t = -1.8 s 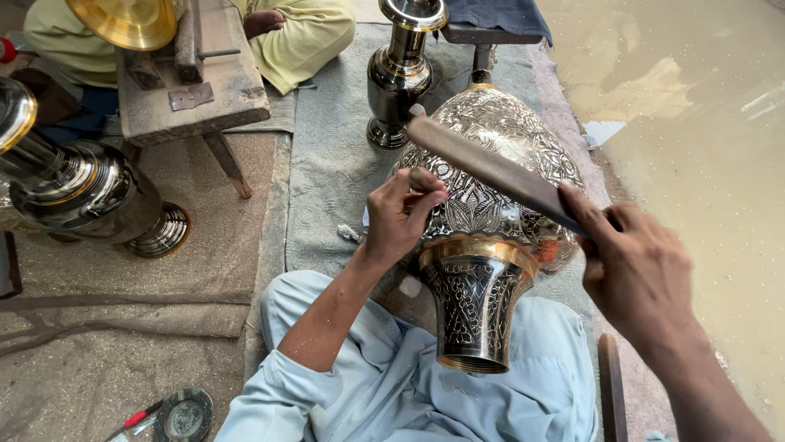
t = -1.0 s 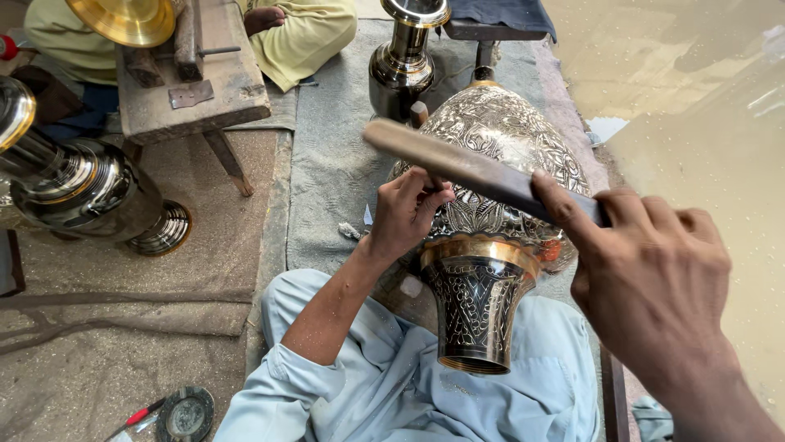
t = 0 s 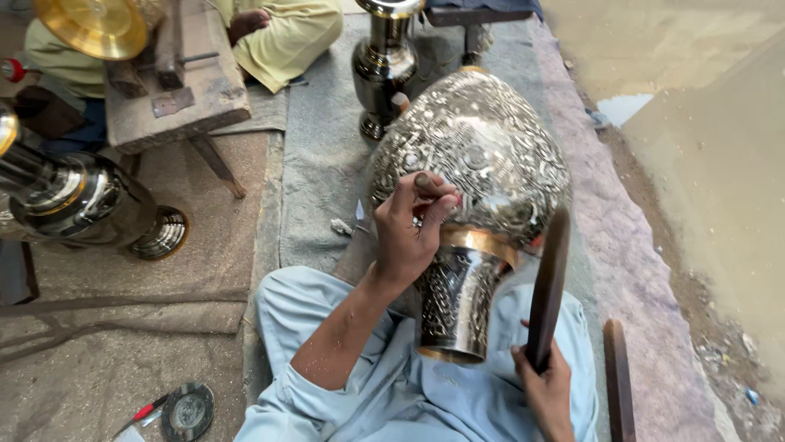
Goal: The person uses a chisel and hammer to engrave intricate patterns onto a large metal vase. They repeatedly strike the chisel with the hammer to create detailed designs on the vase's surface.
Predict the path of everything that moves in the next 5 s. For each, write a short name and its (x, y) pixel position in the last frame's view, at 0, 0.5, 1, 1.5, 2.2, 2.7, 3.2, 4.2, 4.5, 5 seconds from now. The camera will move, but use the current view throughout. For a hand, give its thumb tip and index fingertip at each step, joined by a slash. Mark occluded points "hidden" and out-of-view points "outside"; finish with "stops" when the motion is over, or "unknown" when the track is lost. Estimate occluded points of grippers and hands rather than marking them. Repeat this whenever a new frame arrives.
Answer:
flat wooden mallet stick: (548, 289) (595, 256) (516, 229) (484, 191) (502, 208) (482, 173) (470, 168) (504, 190) (501, 188) (512, 181)
small metal chisel: (424, 185) (476, 202) (451, 220) hidden hidden hidden hidden hidden hidden hidden
left hand: (449, 197)/(440, 184) (489, 209)/(483, 196) (474, 210)/(472, 205) (476, 209)/(473, 197) (481, 208)/(477, 205) (480, 206)/(481, 197) (483, 209)/(484, 197) (497, 214)/(496, 203) (495, 212)/(495, 199) (490, 201)/(483, 187)
right hand: (512, 355)/(525, 329) (612, 356)/(665, 334) (625, 340)/(641, 315) (616, 329)/(646, 309) (601, 309)/(589, 274) (597, 308)/(592, 277) (589, 310)/(590, 279) (595, 308)/(596, 272) (597, 305)/(606, 277) (622, 316)/(626, 283)

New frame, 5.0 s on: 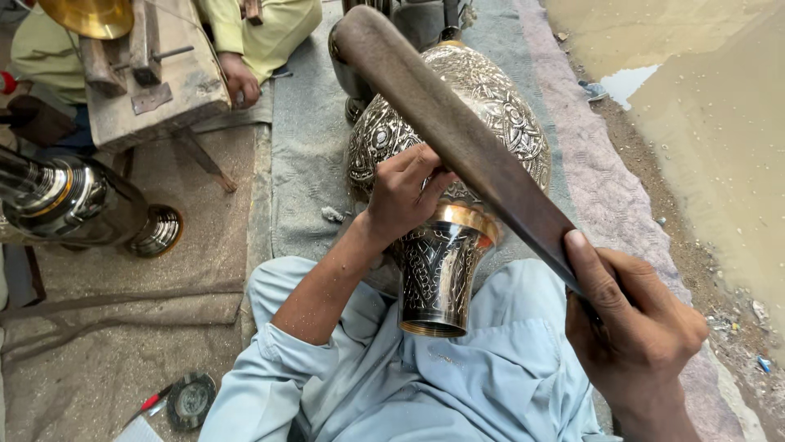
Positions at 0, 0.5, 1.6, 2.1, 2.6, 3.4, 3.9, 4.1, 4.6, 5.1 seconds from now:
flat wooden mallet stick: (466, 147) (454, 163) (464, 149) (694, 155) (563, 161) (521, 188) (580, 230) (563, 291) (686, 191) (576, 131)
small metal chisel: hidden hidden (445, 168) (407, 141) (449, 190) (432, 179) (421, 172) (402, 151) (461, 142) (465, 144)
left hand: (456, 172)/(447, 159) (456, 173)/(449, 162) (461, 182)/(452, 163) (428, 154)/(422, 142) (460, 189)/(450, 178) (456, 190)/(446, 179) (436, 166)/(435, 158) (423, 158)/(413, 148) (466, 166)/(465, 137) (470, 166)/(473, 138)
right hand: (585, 276)/(580, 240) (567, 256)/(550, 211) (567, 270)/(572, 242) (604, 257)/(642, 250) (582, 217)/(610, 214) (607, 210)/(602, 197) (597, 276)/(611, 271) (527, 305)/(535, 311) (603, 259)/(604, 266) (627, 206)/(638, 199)

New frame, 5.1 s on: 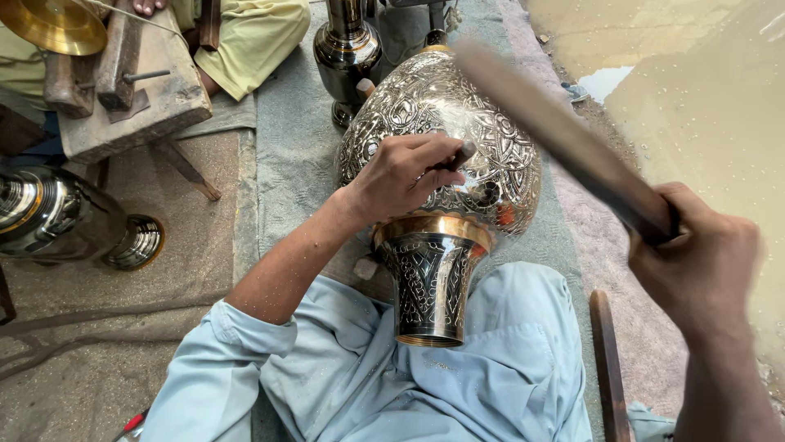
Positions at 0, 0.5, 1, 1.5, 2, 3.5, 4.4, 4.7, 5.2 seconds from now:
flat wooden mallet stick: (567, 141) (684, 121) (575, 158) (535, 146) (528, 158) (538, 244) (553, 189) (500, 198) (511, 195)
small metal chisel: (459, 156) (467, 166) (467, 164) (467, 169) (465, 168) (476, 191) (472, 198) (467, 198) (459, 198)
left hand: (464, 178)/(467, 150) (464, 190)/(477, 162) (465, 185)/(474, 159) (466, 186)/(470, 163) (466, 190)/(472, 165) (457, 202)/(474, 181) (459, 208)/(476, 186) (453, 206)/(464, 193) (458, 209)/(468, 191)
right hand: (619, 215)/(629, 208) (598, 225)/(609, 214) (619, 235)/(622, 222) (614, 220)/(617, 205) (613, 238)/(611, 226) (525, 298)/(538, 312) (565, 264)/(575, 256) (558, 274)/(561, 256) (568, 274)/(571, 257)

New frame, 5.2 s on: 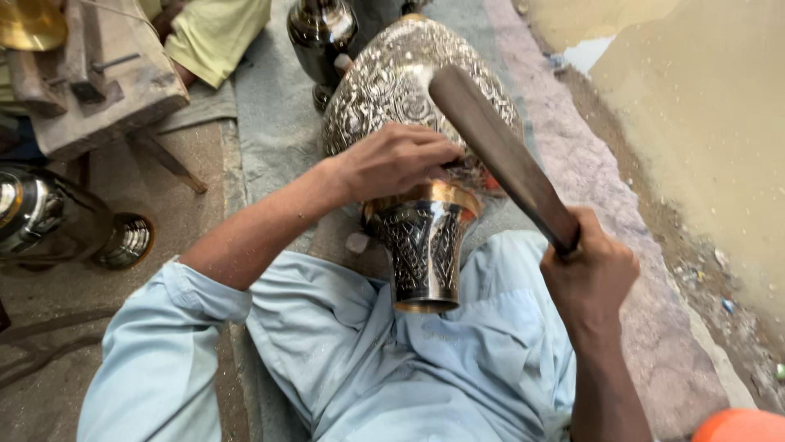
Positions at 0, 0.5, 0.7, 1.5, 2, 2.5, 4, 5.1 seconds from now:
flat wooden mallet stick: (505, 160) (493, 166) (498, 186) (565, 118) (467, 125) (515, 134) (374, 199) (442, 166)
small metal chisel: (454, 163) (435, 157) (428, 155) (397, 144) (398, 172) (405, 180) hidden hidden
left hand: (453, 174)/(462, 155) (455, 173)/(464, 163) (452, 173)/(463, 160) (424, 142)/(410, 134) (413, 151)/(401, 147) (419, 155)/(401, 148) (427, 168)/(409, 152) (416, 157)/(409, 155)
right hand: (564, 235)/(566, 217) (558, 238)/(562, 218) (553, 233)/(564, 228) (608, 170)/(627, 164) (525, 111)/(547, 113) (531, 116)/(539, 111) (510, 131)/(511, 115) (577, 158)/(593, 141)

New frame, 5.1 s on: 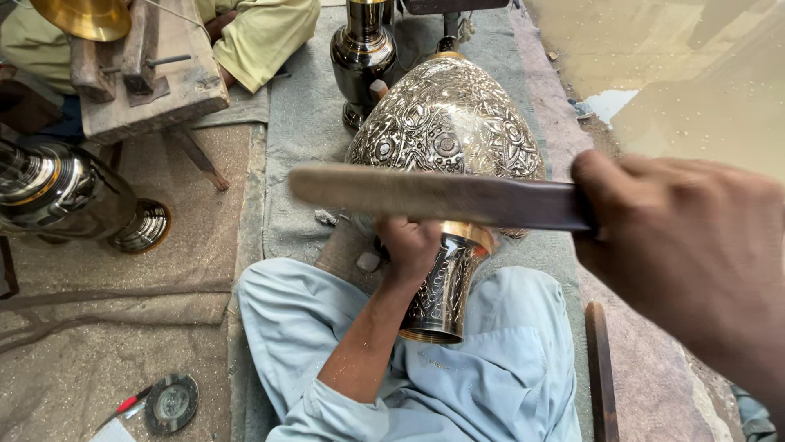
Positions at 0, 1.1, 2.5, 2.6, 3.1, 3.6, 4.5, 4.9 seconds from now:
flat wooden mallet stick: (466, 200) (510, 196) (489, 218) (434, 227) (453, 249) (462, 274) (507, 216) (488, 250)
left hand: (440, 187)/(433, 184) (450, 194)/(451, 186) (451, 193)/(444, 186) (453, 197)/(441, 189) (457, 196)/(442, 194) (453, 196)/(444, 195) (450, 197)/(443, 184) (462, 204)/(450, 199)
right hand: (597, 210)/(615, 196) (578, 188)/(587, 171) (551, 200)/(566, 192) (561, 200)/(580, 191) (570, 215)/(578, 183) (577, 224)/(581, 187) (611, 229)/(635, 210) (573, 230)/(583, 203)

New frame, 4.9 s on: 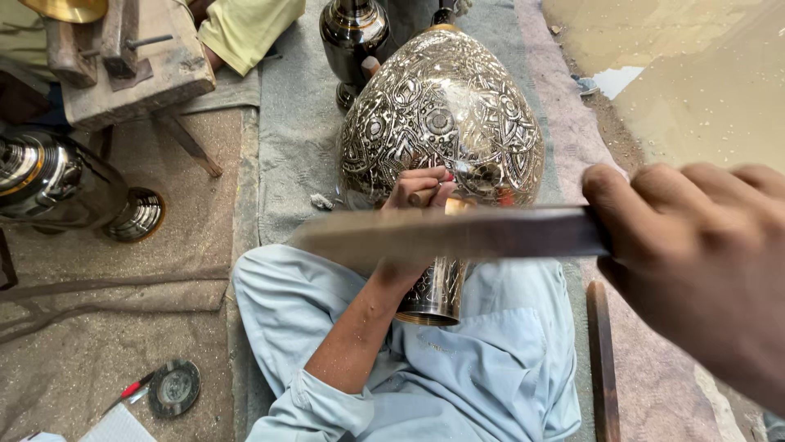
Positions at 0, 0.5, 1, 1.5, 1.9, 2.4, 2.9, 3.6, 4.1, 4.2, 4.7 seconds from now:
flat wooden mallet stick: (478, 233) (519, 225) (537, 235) (634, 260) (601, 268) (588, 230) (546, 214) (580, 291) (654, 282) (548, 207) (564, 198)
small metal chisel: (421, 198) (351, 173) (498, 167) (519, 189) (519, 192) (522, 190) (525, 189) (524, 194) (525, 199) (527, 194) (515, 188)
left hand: (454, 186)/(440, 181) (383, 162)/(374, 148) (493, 179)/(503, 159) (495, 203)/(529, 182) (496, 200)/(528, 183) (495, 196)/(533, 181) (500, 200)/(532, 185) (500, 199)/(526, 185) (502, 199)/(529, 190) (505, 199)/(528, 190) (509, 179)/(529, 171)
right hand: (567, 209)/(577, 180) (638, 256)/(653, 236) (501, 299)/(515, 311) (542, 302)/(559, 321) (548, 288)/(565, 295) (548, 290)/(561, 297) (543, 302)/(555, 293) (550, 293)/(564, 293) (559, 292)/(567, 294) (550, 298)/(565, 290) (565, 286)/(579, 287)

